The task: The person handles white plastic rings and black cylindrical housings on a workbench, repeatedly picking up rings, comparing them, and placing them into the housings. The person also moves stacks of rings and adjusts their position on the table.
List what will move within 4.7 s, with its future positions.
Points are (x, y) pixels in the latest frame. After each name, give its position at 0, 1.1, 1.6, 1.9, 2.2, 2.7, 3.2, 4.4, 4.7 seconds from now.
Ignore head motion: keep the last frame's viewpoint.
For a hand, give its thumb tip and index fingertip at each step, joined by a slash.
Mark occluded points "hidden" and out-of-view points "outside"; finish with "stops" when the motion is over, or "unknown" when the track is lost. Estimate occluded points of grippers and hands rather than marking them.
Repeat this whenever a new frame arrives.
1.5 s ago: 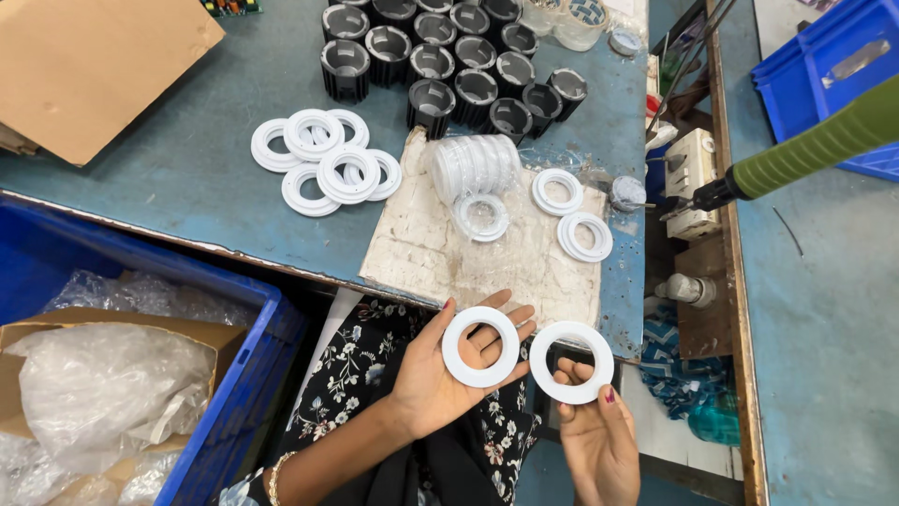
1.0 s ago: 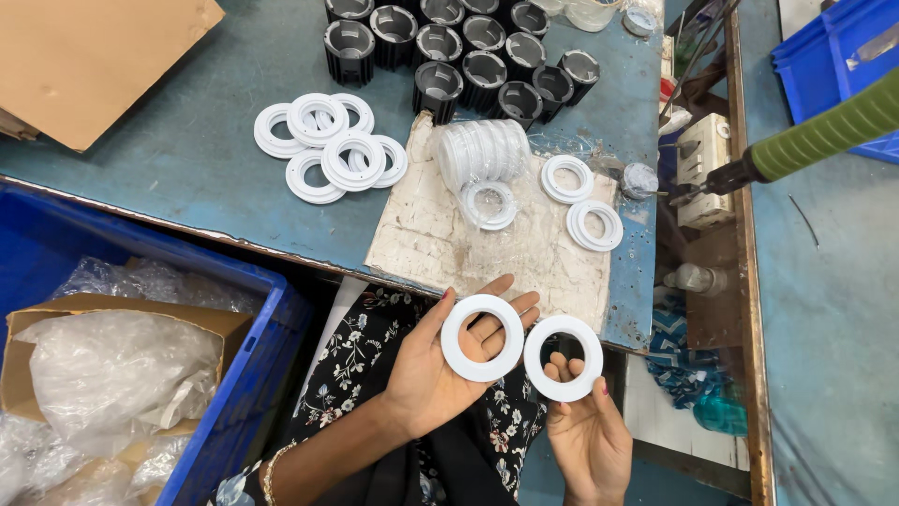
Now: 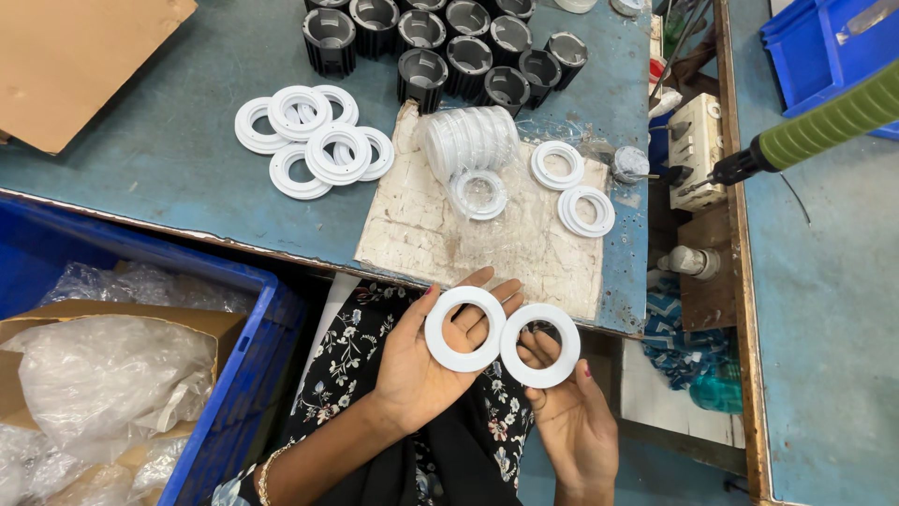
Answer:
white plastic ring: (465, 329) (469, 334) (472, 337) (489, 352) (486, 344) (526, 316) (584, 113) (567, 117) (567, 117)
white plastic ring: (539, 344) (547, 351) (552, 354) (514, 337) (492, 344) (534, 317) (586, 111) (567, 116) (567, 116)
white plastic ring: (479, 194) (479, 194) (479, 194) (479, 194) (479, 194) (479, 194) (479, 194) (475, 217) (484, 278)
left hand: (432, 286)/(493, 272) (466, 335)/(502, 283) (491, 350)/(501, 299) (472, 310)/(509, 303) (465, 306)/(500, 297) (471, 235)/(440, 188) (447, 208)/(434, 164) (447, 226)/(443, 192) (433, 239)/(421, 211)
right hand: (585, 361)/(542, 338) (595, 365)/(556, 348) (595, 374)/(558, 354) (499, 378)/(505, 351) (477, 381)/(485, 353) (520, 349)/(525, 332) (560, 142)/(575, 134) (462, 244)/(470, 234) (493, 290)/(483, 279)

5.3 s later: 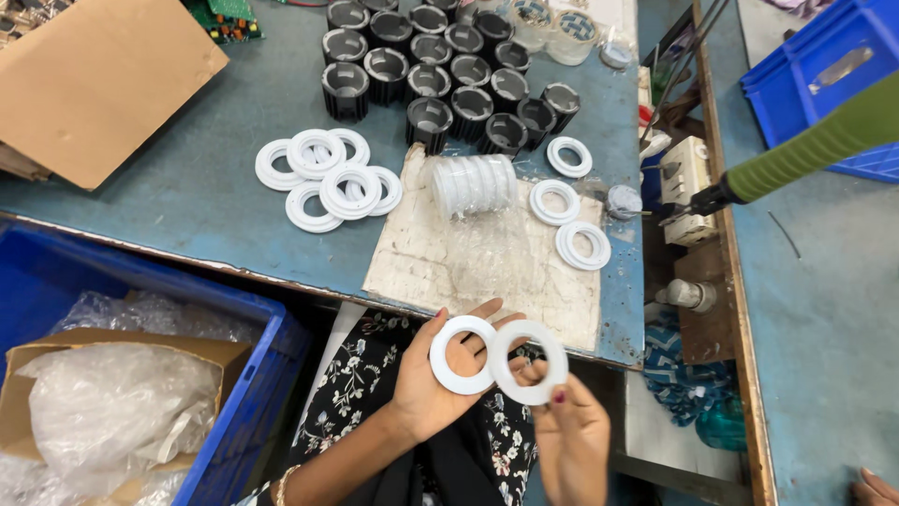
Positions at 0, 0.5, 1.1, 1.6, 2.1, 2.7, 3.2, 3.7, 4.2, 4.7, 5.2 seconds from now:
white plastic ring: (465, 354) (469, 354) (462, 356) (461, 365) (457, 374) (445, 372) (445, 373) (443, 394) (443, 392) (449, 376) (450, 374)
white plastic ring: (528, 361) (547, 371) (537, 370) (527, 373) (521, 380) (518, 377) (518, 378) (508, 397) (496, 398) stops
left hand: (441, 308)/(500, 303) (436, 300)/(507, 298) (431, 302)/(500, 300) (458, 340)/(500, 322) (462, 364)/(497, 340) (424, 320)/(485, 326) (426, 323)/(485, 328) (474, 370)/(494, 364) stops
right hand: (552, 387)/(537, 368) (594, 390)/(568, 374) (585, 387)/(549, 367) (555, 386)/(534, 373) (550, 385)/(524, 380) (545, 410)/(525, 371) (545, 410)/(526, 373) (539, 406)/(516, 382) (526, 403)/(503, 383) stops

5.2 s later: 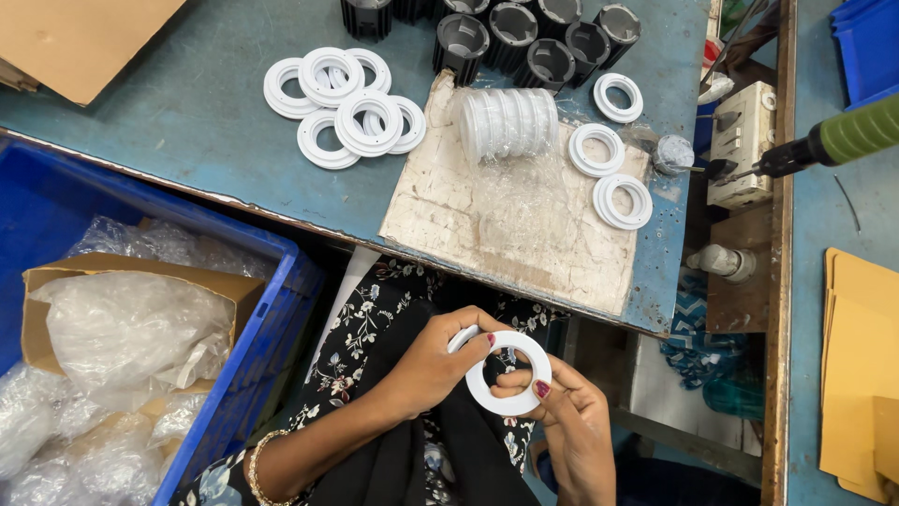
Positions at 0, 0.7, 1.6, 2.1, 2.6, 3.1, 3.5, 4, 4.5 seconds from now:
white plastic ring: (464, 340) (464, 364) (450, 338) (462, 327) (466, 329) (475, 324) (480, 327) (564, 273) (626, 157)
white plastic ring: (508, 372) (537, 355) (660, 309) (655, 294) stops
left hand: (491, 341)/(509, 340) (483, 328)/(512, 327) (432, 275)/(489, 296) (433, 257)/(506, 277) (438, 256)/(519, 273) (457, 263)/(524, 270) (461, 269)/(521, 282) (476, 225)/(450, 187) (501, 233)/(479, 170)
right hand: (540, 377)/(519, 352) (566, 366)/(546, 338) (678, 322)/(682, 309) (670, 300)/(679, 285) (658, 288)/(672, 267) (506, 356)/(516, 316) (514, 334)/(504, 332) (586, 300)/(569, 285) (609, 178)/(625, 167)

